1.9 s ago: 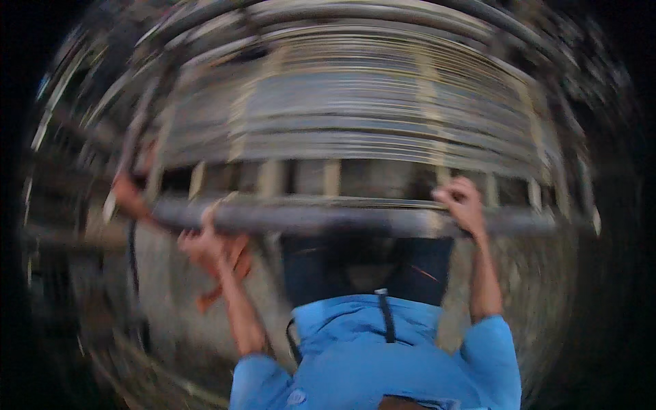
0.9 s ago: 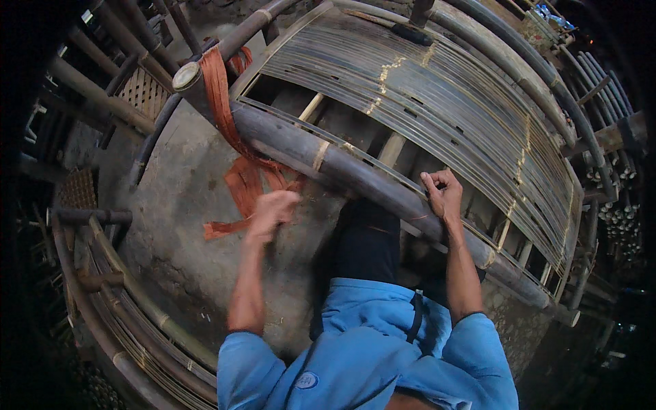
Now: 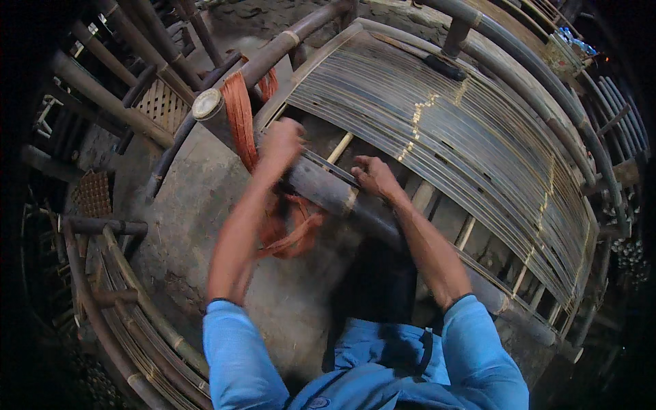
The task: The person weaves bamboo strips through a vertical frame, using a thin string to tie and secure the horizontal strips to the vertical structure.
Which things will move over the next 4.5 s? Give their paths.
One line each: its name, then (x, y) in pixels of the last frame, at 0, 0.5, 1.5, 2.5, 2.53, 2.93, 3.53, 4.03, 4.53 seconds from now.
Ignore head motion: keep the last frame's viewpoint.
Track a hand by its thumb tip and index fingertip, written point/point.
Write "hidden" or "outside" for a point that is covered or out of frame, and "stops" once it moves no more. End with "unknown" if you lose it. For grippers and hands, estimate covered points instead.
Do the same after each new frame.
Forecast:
thin orange string: (313, 156) (323, 157) (212, 202) (294, 198) (225, 204) (294, 234) (261, 180) (317, 172) (281, 181)
left hand: (294, 139)/(293, 132) (315, 145)/(316, 133) (67, 292)/(64, 295) (51, 238)/(46, 240) (49, 242)/(43, 240) (258, 194)/(222, 156) (179, 247)/(181, 252) (304, 199)/(306, 194) (231, 209)/(253, 239)
right hand: (353, 167)/(355, 160) (350, 159)/(348, 160) (374, 143)/(370, 137) (542, 162)/(530, 163) (533, 164)/(523, 165) (337, 288)/(330, 279) (414, 207)/(416, 201) (332, 174)/(341, 162) (309, 192)/(312, 186)

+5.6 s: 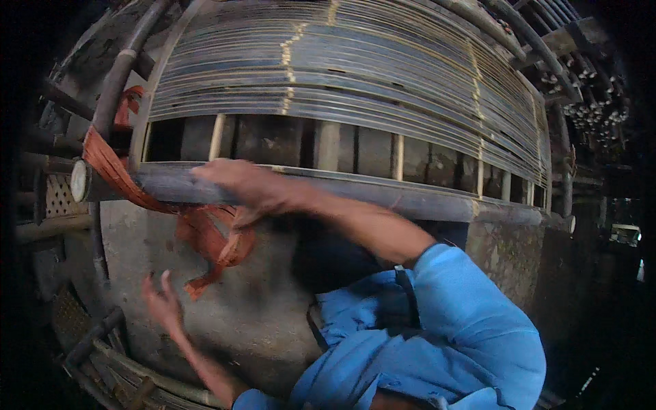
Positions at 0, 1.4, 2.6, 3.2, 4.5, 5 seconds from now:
thin orange string: hidden (363, 217) (399, 185) (521, 216) (388, 187) (384, 199)
left hand: (164, 273)/(146, 273) (369, 149)/(364, 147) (369, 172)/(370, 164) (583, 103)/(567, 84) (374, 193)/(353, 184) (376, 209)/(361, 210)
right hand: (231, 225)/(196, 176) (377, 165)/(370, 164) (409, 184)/(405, 179) (488, 231)/(472, 228) (436, 175)/(436, 162) (413, 181)/(413, 182)

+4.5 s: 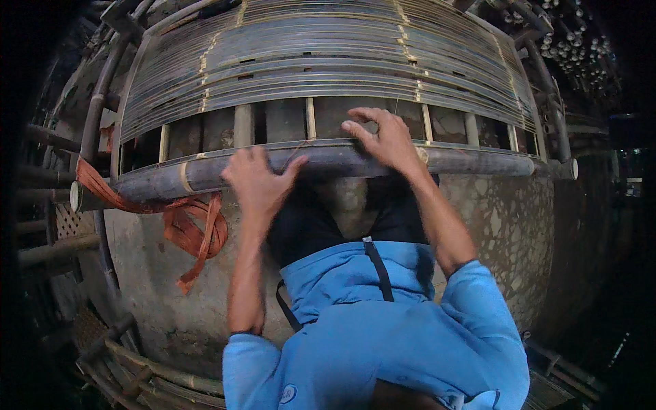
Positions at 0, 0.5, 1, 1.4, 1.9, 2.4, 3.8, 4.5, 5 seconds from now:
thin orange string: (297, 151) (308, 166) (304, 169) (293, 214) hidden hidden hidden hidden hidden
thin orange string: hidden hidden hidden hidden hidden hidden (411, 137) (449, 113) (410, 101)
left hand: (292, 161)/(265, 155) (301, 177)/(295, 183) (268, 235)/(291, 254) (308, 256)/(307, 267) (243, 207)/(241, 204) (458, 205)/(427, 180) (337, 112)/(350, 98) (442, 99)/(433, 73) (230, 131)/(208, 132)
right hand: (349, 127)/(352, 115) (341, 143)/(348, 145) (344, 147)/(352, 150) (294, 215)/(312, 199) (372, 189)/(376, 162) (476, 191)/(477, 188) (425, 128)/(420, 119) (463, 121)/(455, 121) (495, 104)/(488, 101)

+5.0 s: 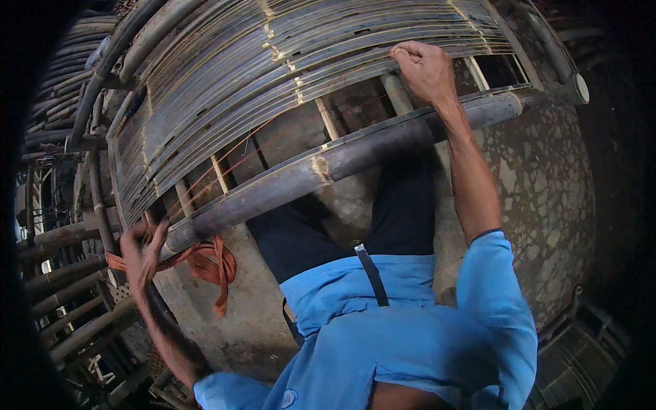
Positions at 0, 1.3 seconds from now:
thin orange string: (261, 128) (336, 155)
left hand: (160, 226)/(152, 229) (320, 178)/(319, 187)
right hand: (397, 50)/(393, 49) (353, 138)/(365, 133)

